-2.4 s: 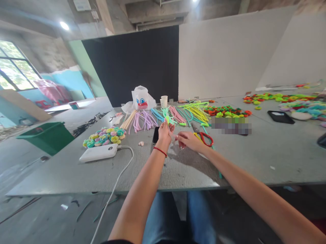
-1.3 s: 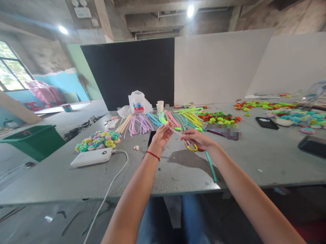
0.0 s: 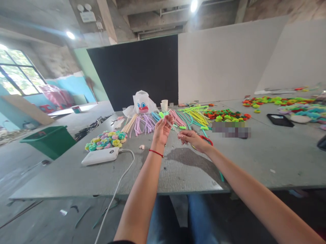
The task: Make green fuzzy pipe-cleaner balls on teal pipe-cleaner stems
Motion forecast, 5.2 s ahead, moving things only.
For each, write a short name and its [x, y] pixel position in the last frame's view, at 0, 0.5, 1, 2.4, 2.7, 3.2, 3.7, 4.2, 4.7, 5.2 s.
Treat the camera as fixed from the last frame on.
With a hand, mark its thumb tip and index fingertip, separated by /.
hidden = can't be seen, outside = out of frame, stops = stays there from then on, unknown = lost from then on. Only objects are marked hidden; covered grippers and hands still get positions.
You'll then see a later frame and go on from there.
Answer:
teal pipe-cleaner stem: [220, 173] [220, 173] [220, 173] [220, 173] [223, 167] [217, 165] [237, 180] [232, 143] [242, 152] [236, 151]
thin translucent white rod: [176, 131] [172, 134] [170, 140] [183, 146] [184, 148] [184, 151] [186, 148] [184, 146] [178, 142] [178, 142]
green fuzzy pipe-cleaner coil: [161, 115] [154, 115] [144, 117] [183, 131] [187, 132] [189, 135] [189, 134] [187, 131] [183, 131] [182, 131]
left hand: [167, 118]/[167, 118] [161, 117]/[161, 119] [151, 118]/[153, 116] [184, 130]/[184, 132] [190, 135]/[190, 136] [191, 135]/[190, 137] [192, 136]/[191, 137] [189, 134]/[186, 132] [184, 134]/[181, 130] [184, 134]/[182, 131]
right hand: [179, 136]/[182, 141] [178, 142]/[183, 147] [179, 146]/[181, 150] [209, 136]/[212, 131] [210, 136]/[212, 132] [209, 136]/[211, 132] [213, 135]/[216, 130] [207, 124]/[202, 122] [200, 128]/[195, 127] [197, 130]/[193, 130]

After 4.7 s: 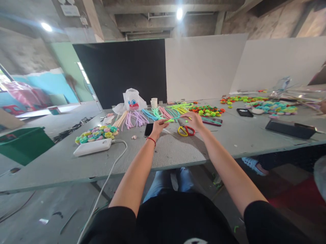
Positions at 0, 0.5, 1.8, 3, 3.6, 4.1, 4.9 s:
teal pipe-cleaner stem: [205, 120] [202, 121] [194, 130] [186, 134] [160, 149] [162, 152] [162, 151]
thin translucent white rod: [167, 131] [166, 131] [166, 131] [168, 133] [172, 135] [159, 127] [159, 127]
green fuzzy pipe-cleaner coil: [170, 121] [170, 121] [164, 120] [165, 124] [165, 127] [170, 130] [171, 132]
green fuzzy pipe-cleaner coil: [189, 120] [189, 120] [189, 120] [189, 120] [188, 122] [193, 116] [179, 121]
left hand: [171, 123]/[169, 121] [171, 123]/[169, 121] [164, 116]/[163, 117] [168, 119]/[166, 120] [169, 121]/[169, 122] [174, 123]/[176, 126] [177, 126]/[179, 128]
right hand: [184, 118]/[180, 118] [182, 120]/[179, 120] [174, 126]/[175, 130] [172, 126]/[174, 129] [189, 123]/[187, 120] [193, 119]/[193, 115] [178, 117]/[182, 118]

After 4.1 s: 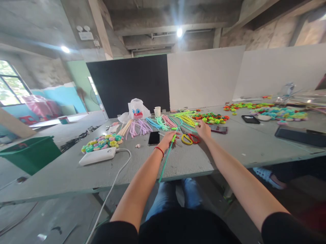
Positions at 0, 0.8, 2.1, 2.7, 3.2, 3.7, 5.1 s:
teal pipe-cleaner stem: [166, 161] [165, 159] [169, 151] [169, 151] [169, 153] [158, 137] [167, 144]
green fuzzy pipe-cleaner coil: [174, 138] [175, 140] [182, 135] [181, 134] [179, 136] [165, 114] [180, 128]
green fuzzy pipe-cleaner coil: [197, 124] [183, 129] [185, 130] [183, 129] [181, 131] [167, 108] [182, 124]
green fuzzy pipe-cleaner coil: [175, 128] [175, 128] [175, 128] [175, 128] [175, 128] [173, 126] [185, 123]
left hand: [178, 131]/[180, 134] [181, 134]/[183, 136] [183, 136]/[182, 138] [184, 135]/[182, 138] [185, 130]/[184, 134] [169, 107]/[170, 115] [182, 124]/[184, 133]
right hand: [197, 126]/[196, 123] [182, 125]/[185, 125] [187, 123]/[191, 124] [183, 124]/[187, 125] [180, 126]/[182, 126] [175, 128]/[173, 126] [185, 124]/[185, 125]

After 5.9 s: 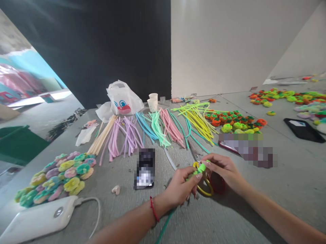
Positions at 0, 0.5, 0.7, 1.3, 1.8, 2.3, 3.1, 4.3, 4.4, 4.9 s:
teal pipe-cleaner stem: [169, 218] [168, 216] [167, 218] [164, 220] [164, 218] [168, 218] [182, 208] [166, 217] stops
green fuzzy pipe-cleaner coil: [196, 174] [200, 170] [201, 170] [205, 180] [200, 173] [198, 172] [192, 194] [200, 175] stops
green fuzzy pipe-cleaner coil: [199, 171] [208, 161] [210, 160] [213, 171] [209, 161] [205, 162] [205, 166] [208, 165] [208, 164] [207, 167]
green fuzzy pipe-cleaner coil: [203, 167] [217, 152] [218, 151] [217, 159] [216, 149] [211, 153] [214, 154] [218, 150] [216, 151] [214, 158]
left hand: [203, 174]/[203, 181] [204, 177]/[203, 178] [204, 177]/[201, 187] [204, 185]/[199, 196] [201, 178]/[199, 189] [204, 177]/[199, 183] [203, 179]/[203, 191] [204, 181]/[202, 187] stops
right hand: [204, 162]/[202, 164] [221, 146]/[219, 147] [222, 146]/[221, 146] [215, 151]/[217, 155] [212, 151]/[209, 150] [199, 167]/[199, 168] [205, 157]/[205, 160] [216, 148]/[211, 152] [214, 150]/[209, 155] [216, 149]/[210, 152]

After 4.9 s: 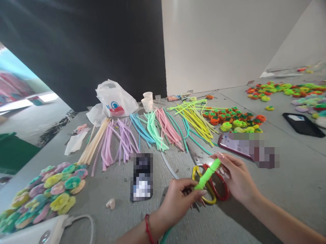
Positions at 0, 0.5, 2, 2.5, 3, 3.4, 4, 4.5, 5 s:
teal pipe-cleaner stem: [167, 235] [169, 203] [235, 202] [192, 171] [250, 202] [239, 189] [192, 200] hidden hidden
green fuzzy pipe-cleaner coil: [201, 184] [189, 169] [183, 224] [187, 227] [185, 206] [183, 195] [186, 204] [188, 202] [187, 213]
green fuzzy pipe-cleaner coil: [208, 174] [201, 163] hidden hidden hidden hidden [173, 193] [178, 196] [176, 208]
green fuzzy pipe-cleaner coil: [215, 165] [212, 159] hidden hidden hidden hidden [182, 190] [189, 187] [189, 200]
left hand: [206, 191]/[203, 193] [185, 170]/[188, 166] [198, 190]/[207, 207] [195, 210]/[191, 223] [213, 223]/[200, 226] [194, 209]/[190, 205] [188, 198]/[185, 194] [180, 185]/[181, 183] [183, 196]/[180, 201]
right hand: [217, 154]/[211, 157] [216, 154]/[212, 156] [187, 226]/[193, 223] [200, 215]/[194, 212] [212, 227]/[207, 222] [194, 193]/[198, 196] [196, 203]/[198, 206] [199, 204]/[199, 206] [200, 211]/[201, 214]

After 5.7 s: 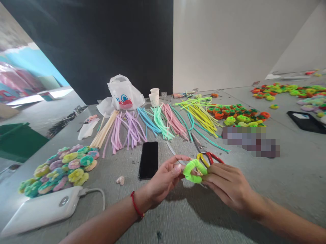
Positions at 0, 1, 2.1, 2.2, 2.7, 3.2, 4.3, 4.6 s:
teal pipe-cleaner stem: hidden hidden hidden hidden [242, 227] [222, 235] [229, 211] [237, 213]
green fuzzy pipe-cleaner coil: [195, 179] [193, 184] [188, 207] [188, 205] [187, 189] hidden hidden hidden
green fuzzy pipe-cleaner coil: [187, 170] [186, 169] [179, 205] [179, 203] [179, 177] [180, 186] [180, 178] [180, 176]
green fuzzy pipe-cleaner coil: [200, 166] [197, 170] [182, 191] [183, 188] [188, 177] [189, 190] [188, 180] [189, 179]
left hand: [185, 168]/[189, 161] [189, 177]/[188, 164] [198, 200]/[198, 198] [195, 196]/[198, 195] [196, 182]/[194, 184] [204, 204]/[192, 189] [203, 191]/[192, 180] [201, 186]/[190, 180]
right hand: [206, 179]/[203, 184] [201, 187]/[198, 191] [201, 208]/[204, 214] [198, 201]/[200, 208] [198, 192]/[198, 195] [198, 192]/[202, 200] [192, 181]/[200, 191] [196, 180]/[202, 189]

